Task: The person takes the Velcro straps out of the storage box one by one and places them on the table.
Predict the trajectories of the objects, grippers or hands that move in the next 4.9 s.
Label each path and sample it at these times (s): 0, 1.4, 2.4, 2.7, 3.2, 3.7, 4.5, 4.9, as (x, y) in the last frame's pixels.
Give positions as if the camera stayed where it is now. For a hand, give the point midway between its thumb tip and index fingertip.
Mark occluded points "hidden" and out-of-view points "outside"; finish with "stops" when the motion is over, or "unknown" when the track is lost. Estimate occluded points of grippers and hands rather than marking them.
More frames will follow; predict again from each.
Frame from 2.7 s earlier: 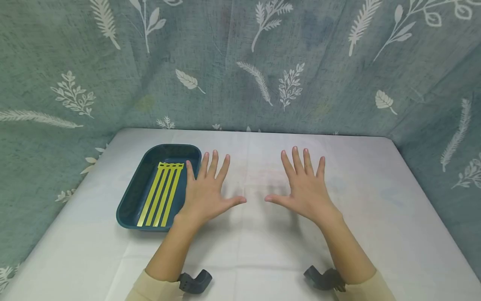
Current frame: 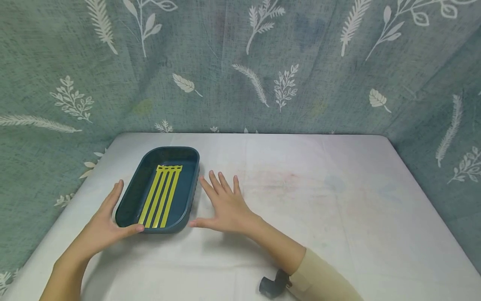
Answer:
dark teal storage box: (159, 190) (160, 189) (174, 188) (179, 187) (184, 187) (190, 189) (202, 191) (209, 192)
yellow Velcro strap: (150, 196) (151, 196) (163, 196) (168, 195) (173, 196) (178, 197) (188, 199) (194, 199)
yellow Velcro strap: (157, 196) (158, 196) (171, 195) (175, 195) (179, 196) (184, 196) (196, 198) (201, 199)
left hand: (125, 202) (124, 201) (138, 201) (143, 201) (148, 201) (154, 202) (166, 204) (172, 205)
right hand: (188, 198) (177, 194) (192, 192) (197, 191) (202, 193) (209, 192) (222, 194) (229, 195)

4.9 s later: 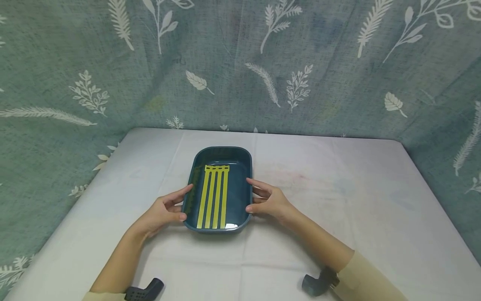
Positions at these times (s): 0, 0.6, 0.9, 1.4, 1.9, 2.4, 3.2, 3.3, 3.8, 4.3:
dark teal storage box: (219, 190) (229, 190) (235, 190) (244, 190) (253, 191) (263, 192) (272, 199) stops
yellow Velcro strap: (204, 196) (213, 197) (218, 197) (227, 196) (235, 197) (243, 199) (249, 204) stops
yellow Velcro strap: (210, 196) (220, 197) (225, 196) (233, 197) (242, 197) (250, 198) (257, 205) stops
left hand: (182, 201) (193, 201) (198, 200) (207, 199) (217, 200) (226, 203) (233, 208) (233, 209) (230, 200) (234, 190)
right hand: (238, 194) (248, 194) (254, 195) (263, 195) (273, 195) (282, 196) (291, 204) (291, 204) (295, 200) (297, 190)

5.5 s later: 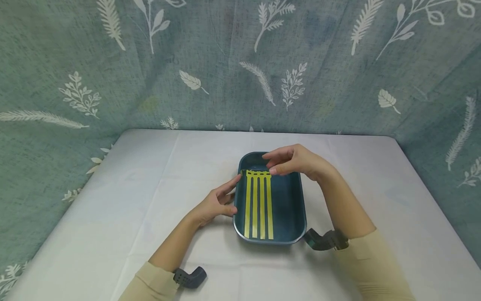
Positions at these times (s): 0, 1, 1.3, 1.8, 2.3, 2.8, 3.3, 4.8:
yellow Velcro strap: (248, 203) (248, 203) (248, 203) (247, 204) (247, 203) (244, 197) (245, 185) (261, 160)
right hand: (258, 165) (240, 174) (239, 177) (239, 181) (238, 183) (235, 175) (237, 161) (255, 142)

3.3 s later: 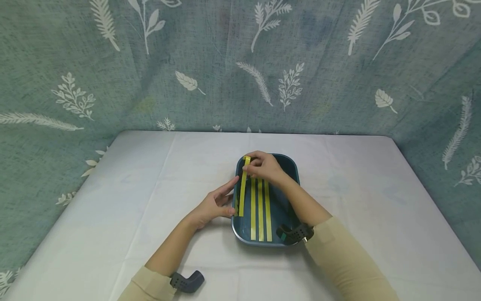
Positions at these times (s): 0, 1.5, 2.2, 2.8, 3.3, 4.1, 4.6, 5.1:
yellow Velcro strap: (243, 186) (258, 161) (270, 156) (295, 159) (312, 172) (322, 200) (318, 206) (313, 206)
right hand: (235, 162) (252, 143) (263, 135) (286, 140) (300, 156) (308, 184) (303, 190) (299, 192)

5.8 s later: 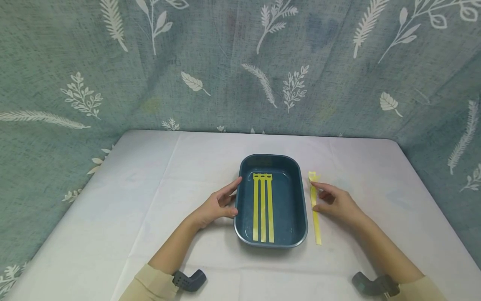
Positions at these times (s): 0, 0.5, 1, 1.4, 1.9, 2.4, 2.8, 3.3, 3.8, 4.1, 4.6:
yellow Velcro strap: (314, 207) (310, 184) stops
right hand: (302, 195) (302, 200) (300, 193) (297, 174) (284, 159) (271, 151) (257, 154) (243, 168) (246, 181) stops

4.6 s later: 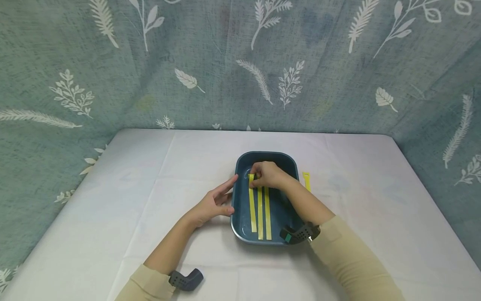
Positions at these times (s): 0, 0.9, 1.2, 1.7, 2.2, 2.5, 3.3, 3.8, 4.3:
yellow Velcro strap: (252, 201) (249, 191) (247, 183) (248, 173) (248, 170) (255, 166) (277, 158) (291, 163) (310, 171)
right hand: (242, 181) (235, 166) (236, 163) (239, 156) (239, 154) (246, 149) (266, 138) (280, 143) (298, 152)

